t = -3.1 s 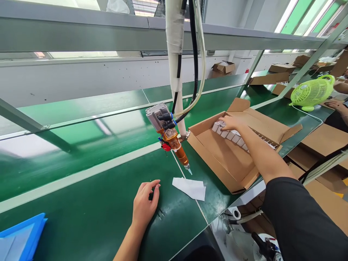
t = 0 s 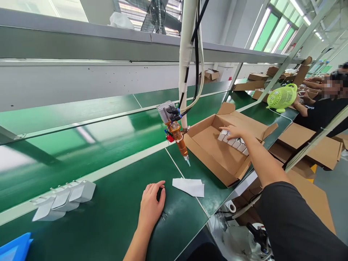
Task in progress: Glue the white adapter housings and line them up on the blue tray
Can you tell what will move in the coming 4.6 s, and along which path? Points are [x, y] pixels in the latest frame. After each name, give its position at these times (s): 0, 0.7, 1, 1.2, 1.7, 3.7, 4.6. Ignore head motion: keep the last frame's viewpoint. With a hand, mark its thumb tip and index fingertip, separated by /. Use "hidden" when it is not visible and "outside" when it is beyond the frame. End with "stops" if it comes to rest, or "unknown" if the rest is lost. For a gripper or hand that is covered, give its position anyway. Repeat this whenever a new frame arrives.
bunch of white adapters: [227, 138] [228, 141] [227, 143] [202, 171] [112, 189] [115, 171] [115, 171]
bunch of white adapters: [241, 146] [241, 146] [241, 146] [241, 146] [241, 146] [240, 148] [152, 195]
left hand: [162, 189]/[165, 184] [162, 190]/[166, 184] [165, 195]/[168, 188] [167, 197]/[170, 190] [165, 201]/[168, 199] [166, 187]/[167, 182] [172, 205]/[176, 198]
right hand: [226, 141]/[220, 129] [226, 141]/[225, 136] [227, 154]/[219, 140] [210, 185]/[193, 174] [114, 193]/[91, 197] [236, 147]/[234, 141] [162, 200]/[144, 191]

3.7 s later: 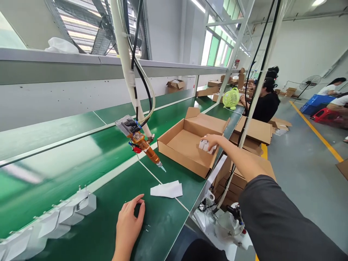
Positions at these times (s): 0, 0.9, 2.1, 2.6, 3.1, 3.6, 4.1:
bunch of white adapters: [207, 146] [124, 211] [108, 186] stops
left hand: [142, 203]/[144, 197] [152, 219]/[155, 210] [138, 210]/[143, 203] [143, 205]/[145, 200] [166, 190]/[171, 187] [171, 145]/[172, 140] [177, 114]/[170, 108]
right hand: [203, 146]/[202, 141] [134, 215]/[113, 213] [182, 199]/[178, 195] [217, 130]/[219, 128] [217, 126]/[219, 124] [218, 135]/[222, 130] [219, 136]/[222, 130]

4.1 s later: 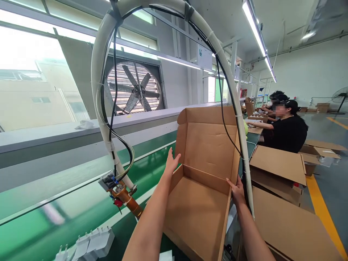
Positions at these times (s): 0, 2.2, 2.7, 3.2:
shallow cardboard box with lid: [201, 192] [191, 183] [186, 191] [184, 185]
left hand: [178, 154]/[172, 148] [173, 182]/[170, 179] [190, 213]/[191, 205] [189, 194]/[175, 187]
right hand: [227, 178]/[231, 168] [212, 171]/[217, 156] [233, 188]/[225, 172] unknown

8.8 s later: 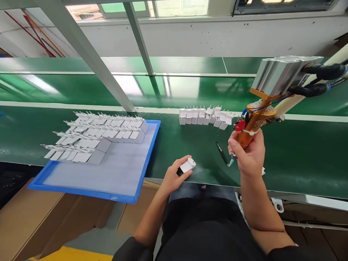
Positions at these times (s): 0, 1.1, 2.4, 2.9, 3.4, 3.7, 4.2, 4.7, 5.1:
orange hanging glue dispenser: [256, 120] [239, 122] [238, 123] [241, 117] [273, 100] [289, 92] stops
black tweezers: [222, 153] [222, 153] [222, 153] [222, 153] [222, 153] [223, 152] [224, 150] [252, 175] [235, 184]
white adapter housing: [188, 165] [201, 171] [207, 173] [205, 163] [203, 176] [205, 176] [205, 170] [208, 170] [209, 173]
left hand: [190, 171]/[190, 157] [206, 176]/[203, 165] [217, 174]/[212, 165] [212, 169]/[206, 161] [206, 178]/[205, 174] [209, 178]/[206, 175] [209, 178]/[206, 170] [211, 177]/[208, 168] [215, 180]/[211, 170]
right hand: [228, 141]/[240, 135] [196, 148]/[217, 135] [196, 150]/[214, 140] [217, 147]/[221, 133] unknown

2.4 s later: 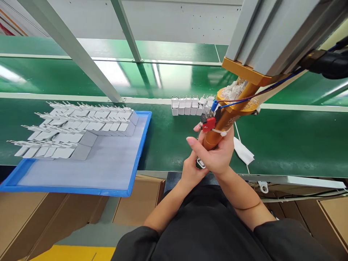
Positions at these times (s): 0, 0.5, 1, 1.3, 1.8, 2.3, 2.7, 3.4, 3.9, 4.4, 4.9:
orange hanging glue dispenser: [233, 109] [235, 104] [265, 87] [280, 80] [280, 80] [280, 80] [280, 80] [280, 80] [280, 80] [280, 80] [273, 101]
black tweezers: [215, 144] [215, 144] [215, 144] [215, 143] [217, 140] [243, 162] [228, 171] [241, 171] [220, 147] [209, 146] [209, 146]
white adapter housing: [201, 162] [198, 153] [197, 165] [199, 164] [199, 159] [201, 159] [203, 161] [205, 162] [187, 150] [188, 151] [188, 154]
left hand: [210, 163]/[205, 155] [205, 159]/[199, 151] [200, 168]/[198, 164] [202, 168]/[199, 165] [203, 168]/[200, 160] [204, 166]/[201, 158] [208, 169]/[204, 160] [205, 170]/[205, 159] [192, 153]/[189, 148] [186, 157]/[190, 143] [188, 156]/[187, 150]
right hand: [189, 139]/[208, 128] [211, 135]/[215, 121] unknown

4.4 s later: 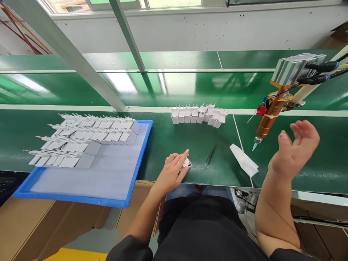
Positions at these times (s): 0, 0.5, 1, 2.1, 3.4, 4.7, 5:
orange hanging glue dispenser: [276, 107] [275, 112] [274, 118] [269, 126] [224, 130] [223, 131] [236, 126]
white adapter housing: [186, 163] [186, 166] [157, 135] [154, 137] stops
white adapter housing: [175, 115] [175, 115] [175, 115] [184, 165] [196, 172] hidden [192, 170]
left hand: [186, 167]/[190, 152] [189, 166]/[187, 159] [163, 139]/[156, 130] [183, 171]/[188, 149] [202, 175]/[200, 163] unknown
right hand: [281, 136]/[297, 125] [260, 130]/[260, 126] [263, 135]/[261, 131] [252, 142]/[255, 133] [195, 147]/[208, 141] [193, 161]/[204, 143] [205, 147]/[219, 138]

